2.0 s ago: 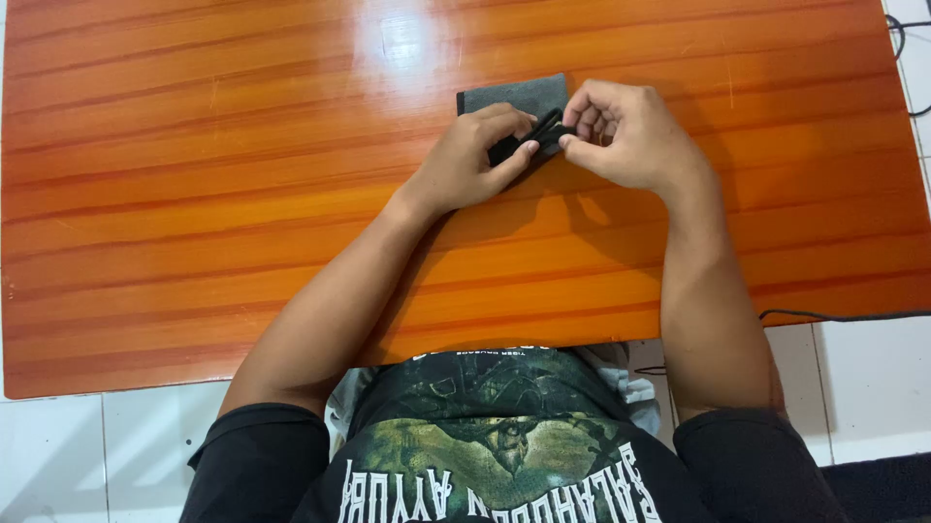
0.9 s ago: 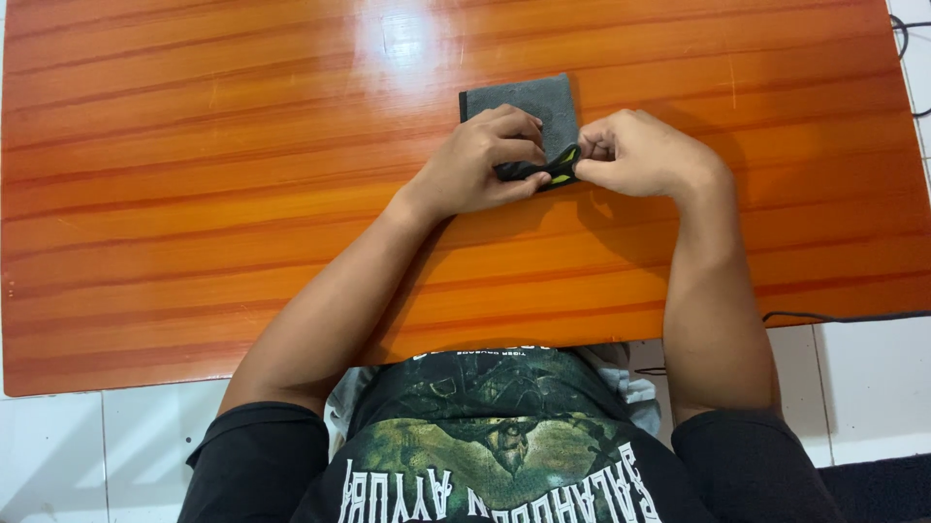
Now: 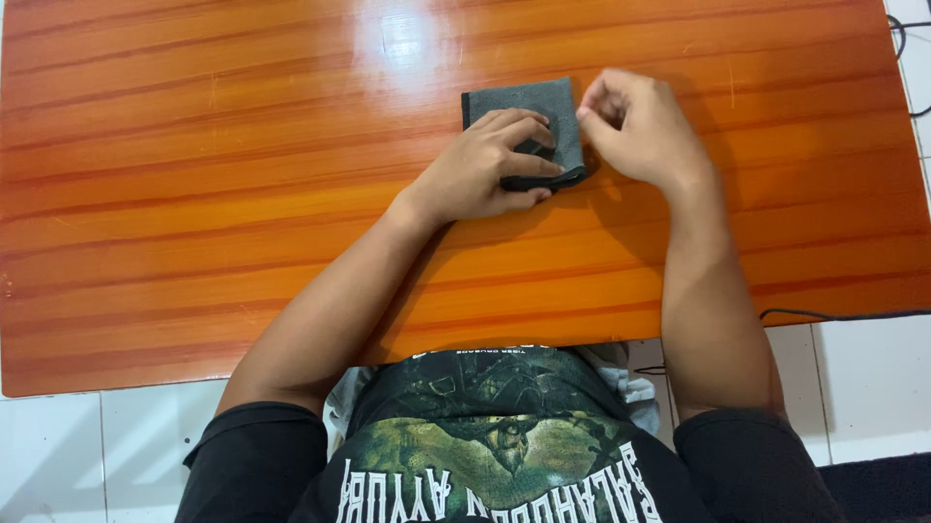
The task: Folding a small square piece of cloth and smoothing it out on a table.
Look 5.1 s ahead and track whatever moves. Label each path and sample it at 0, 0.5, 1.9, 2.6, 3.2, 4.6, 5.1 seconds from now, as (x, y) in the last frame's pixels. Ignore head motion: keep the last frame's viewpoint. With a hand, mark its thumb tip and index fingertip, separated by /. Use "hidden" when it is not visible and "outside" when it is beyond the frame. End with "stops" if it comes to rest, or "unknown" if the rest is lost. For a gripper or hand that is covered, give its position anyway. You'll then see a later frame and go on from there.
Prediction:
folded gray cloth with black trim: (522, 138) (519, 143) (601, 237) (529, 163) (550, 271) (581, 193) (591, 279)
left hand: (542, 201)/(560, 176) (510, 183)/(522, 162) (433, 69)/(452, 105) (439, 75)/(458, 109) (443, 75)/(462, 109) (450, 78)/(466, 115) (451, 82)/(468, 118)
right hand: (582, 112)/(588, 113) (508, 105)/(503, 72) (553, 258)/(566, 189) (475, 159)/(510, 93) (485, 311)/(512, 223) (538, 203)/(539, 145) (526, 326)/(548, 232)

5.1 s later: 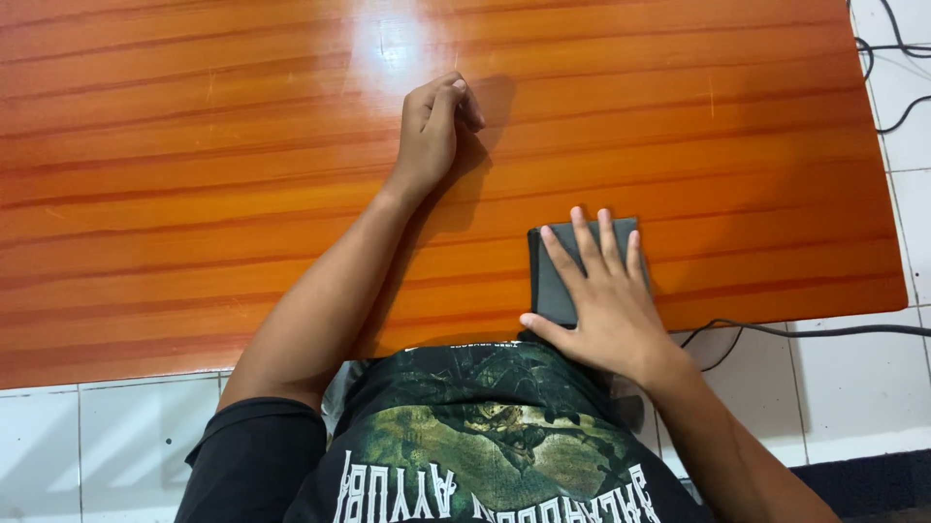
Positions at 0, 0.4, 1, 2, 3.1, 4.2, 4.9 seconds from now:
folded gray cloth with black trim: (589, 278) (565, 240) (559, 168) (632, 236) (546, 195) (597, 271) (532, 164)
right hand: (525, 323)/(547, 231) (505, 263)/(514, 194) (529, 158)/(517, 124) (589, 299)/(591, 195) (497, 246)/(491, 161) (529, 307)/(554, 223) (471, 183)/(483, 114)

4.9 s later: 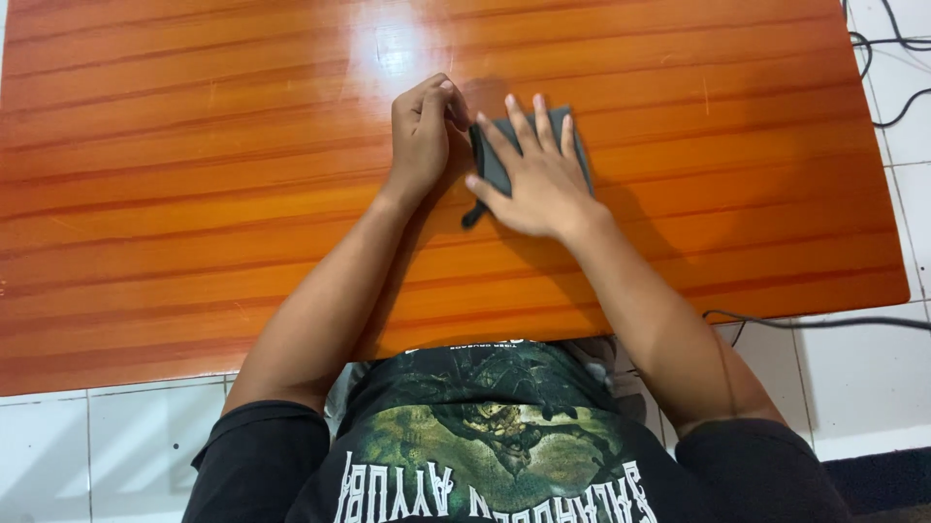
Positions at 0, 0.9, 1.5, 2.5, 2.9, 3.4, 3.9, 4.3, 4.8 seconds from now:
folded gray cloth with black trim: (532, 166) (664, 161) (584, 251) (596, 168) (538, 259) (506, 117) (548, 119) (530, 234) (482, 215)
left hand: (441, 85)/(459, 116) (448, 82)/(461, 118) (445, 79)/(460, 115) (450, 78)/(464, 116) (447, 77)/(463, 114) (386, 59)/(414, 94) (396, 59)/(423, 97) (397, 59)/(424, 98) (372, 56)/(399, 86)
right hand: (471, 185)/(483, 116) (601, 169)/(633, 104) (519, 280)/(537, 202) (532, 186)/(560, 114) (473, 296)/(492, 212) (444, 126)/(467, 59) (483, 131)/(515, 59) (463, 257)/(489, 179) (423, 245)/(426, 173)

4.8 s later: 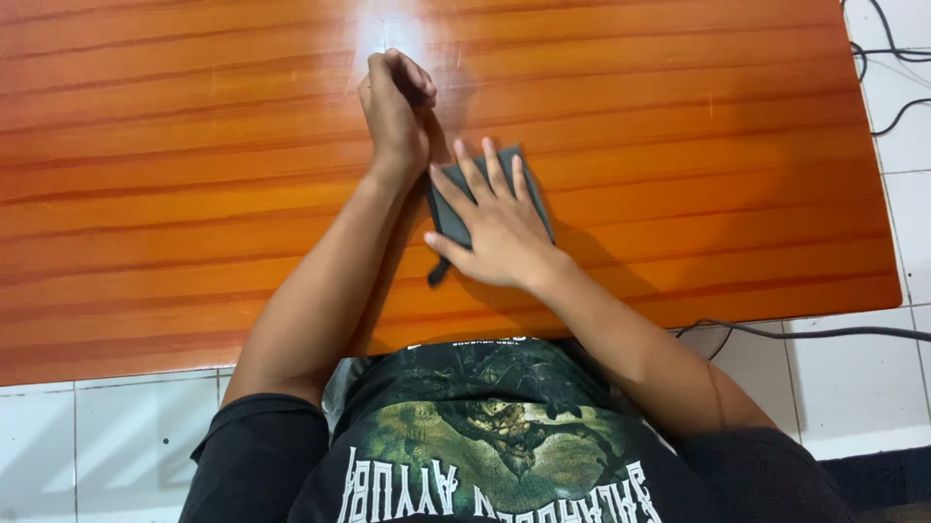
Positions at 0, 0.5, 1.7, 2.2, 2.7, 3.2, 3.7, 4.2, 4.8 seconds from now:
folded gray cloth with black trim: (490, 212) (453, 125) (395, 222) (421, 117) (378, 277) (368, 133) (401, 246) (280, 186) (416, 101)
left hand: (383, 49)/(409, 80) (438, 60)/(429, 12) (431, 236)/(409, 158) (469, 127)/(457, 58) (423, 291)/(418, 223) (415, 123)/(397, 70) (456, 257)/(450, 191) (335, 180)/(311, 118) (467, 102)/(450, 42)
right hand: (430, 242)/(435, 169) (479, 54)/outside (594, 17)/(546, 13) (595, 11)/(547, 11) (595, 12)/(547, 15) (588, 13)/(545, 20) (584, 16)/(545, 23) (580, 12)/(544, 21) (579, 9)/(541, 24)

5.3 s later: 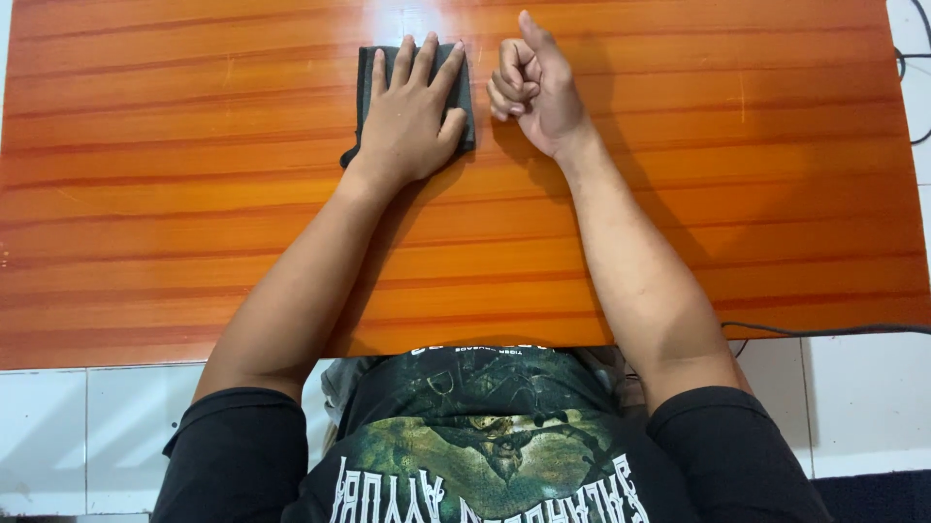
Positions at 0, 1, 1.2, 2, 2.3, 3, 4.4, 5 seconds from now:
folded gray cloth with black trim: (416, 99) (429, 188) (444, 240) (461, 186) (462, 185) (463, 152) (476, 133) (478, 132)
left hand: (454, 108)/(455, 45) (465, 209)/(449, 142) (485, 257)/(456, 204) (494, 161)/(470, 119) (466, 142)/(458, 126) (455, 102)/(456, 93) (427, 47)/(420, 86) (416, 40)/(411, 75)
right hand: (535, 16)/(529, 82) (525, 24)/(536, 83) (522, 25)/(533, 84) (532, 19)/(535, 79) (528, 20)/(533, 81) (524, 20)/(499, 58) (507, 68)/(504, 69) (515, 73)/(512, 69)

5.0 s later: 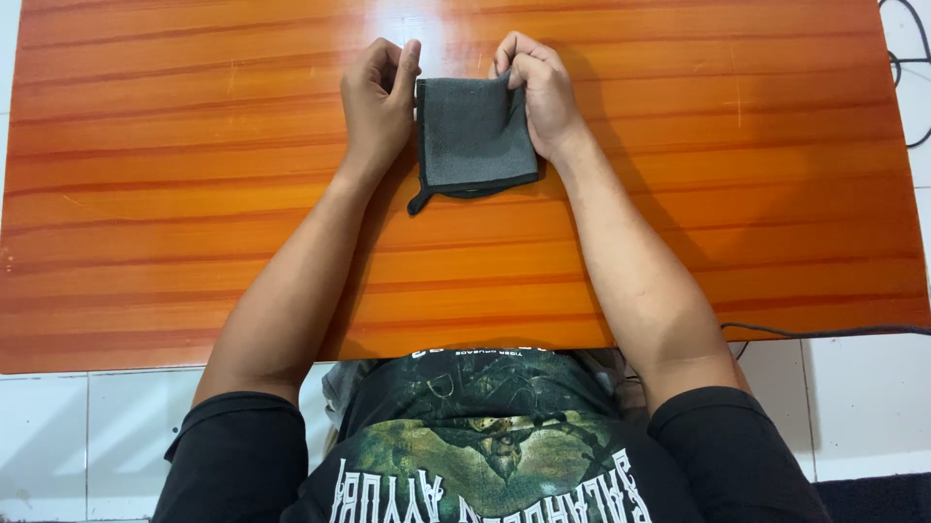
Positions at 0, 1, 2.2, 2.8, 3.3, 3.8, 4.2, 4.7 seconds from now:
left hand: (414, 45)/(409, 79) (426, 88)/(436, 86) (424, 89)/(434, 90) (424, 88)/(432, 89) (404, 77)/(417, 70) (394, 69)/(421, 49) (401, 70)/(429, 64) (410, 78)/(424, 70)
right hand: (513, 77)/(509, 74) (551, 32)/outside (525, 55)/(501, 26) (521, 61)/(486, 40) (482, 87)/(458, 62) (444, 128)/(431, 95) (441, 130)/(432, 93) (441, 124)/(439, 76)

